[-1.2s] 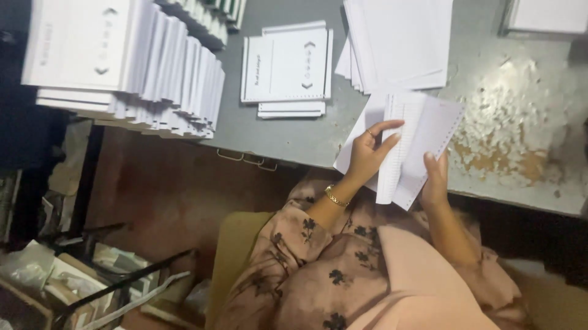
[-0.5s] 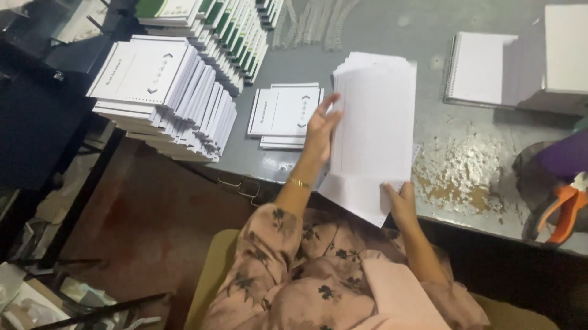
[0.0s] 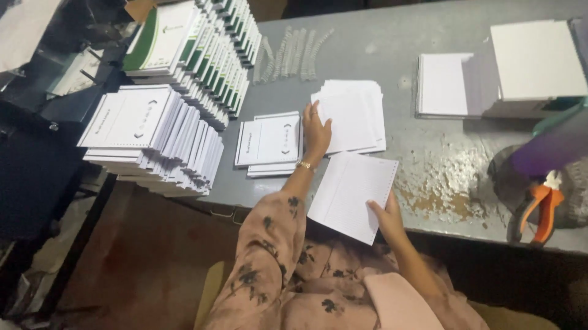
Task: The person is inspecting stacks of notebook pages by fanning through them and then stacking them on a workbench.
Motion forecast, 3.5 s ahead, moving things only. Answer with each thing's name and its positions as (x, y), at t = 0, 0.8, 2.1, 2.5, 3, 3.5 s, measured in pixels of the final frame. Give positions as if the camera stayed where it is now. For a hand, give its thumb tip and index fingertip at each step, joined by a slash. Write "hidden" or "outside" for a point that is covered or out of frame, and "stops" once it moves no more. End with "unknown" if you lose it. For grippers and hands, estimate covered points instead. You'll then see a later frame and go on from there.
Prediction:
stack of punched notebook pages: (354, 195) (331, 259) (369, 198) (370, 192) (372, 189) (370, 183)
left hand: (328, 120)/(316, 101) (306, 193)/(311, 191) (336, 198)/(331, 184) (333, 197)/(335, 193) (323, 199)/(338, 193) (328, 193)/(334, 187)
right hand: (370, 200)/(386, 180) (370, 226)/(367, 207) (376, 203)/(384, 183) (383, 202)/(383, 196) stops

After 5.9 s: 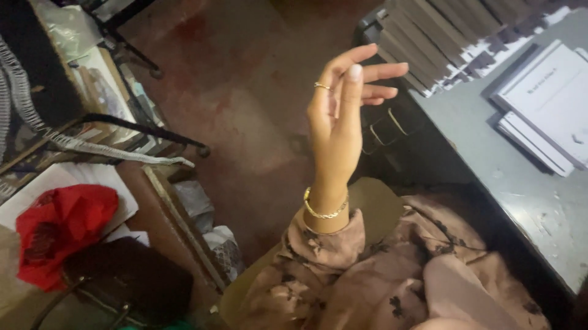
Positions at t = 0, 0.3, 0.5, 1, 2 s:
unbound notebook with white printed cover: (554, 99) (554, 99) (554, 99) (563, 90) (537, 95)
left hand: (352, 72)/(373, 53) (376, 68)/(396, 52) (404, 69)/(423, 55) (385, 61)/(402, 49) (402, 74)/(417, 67)

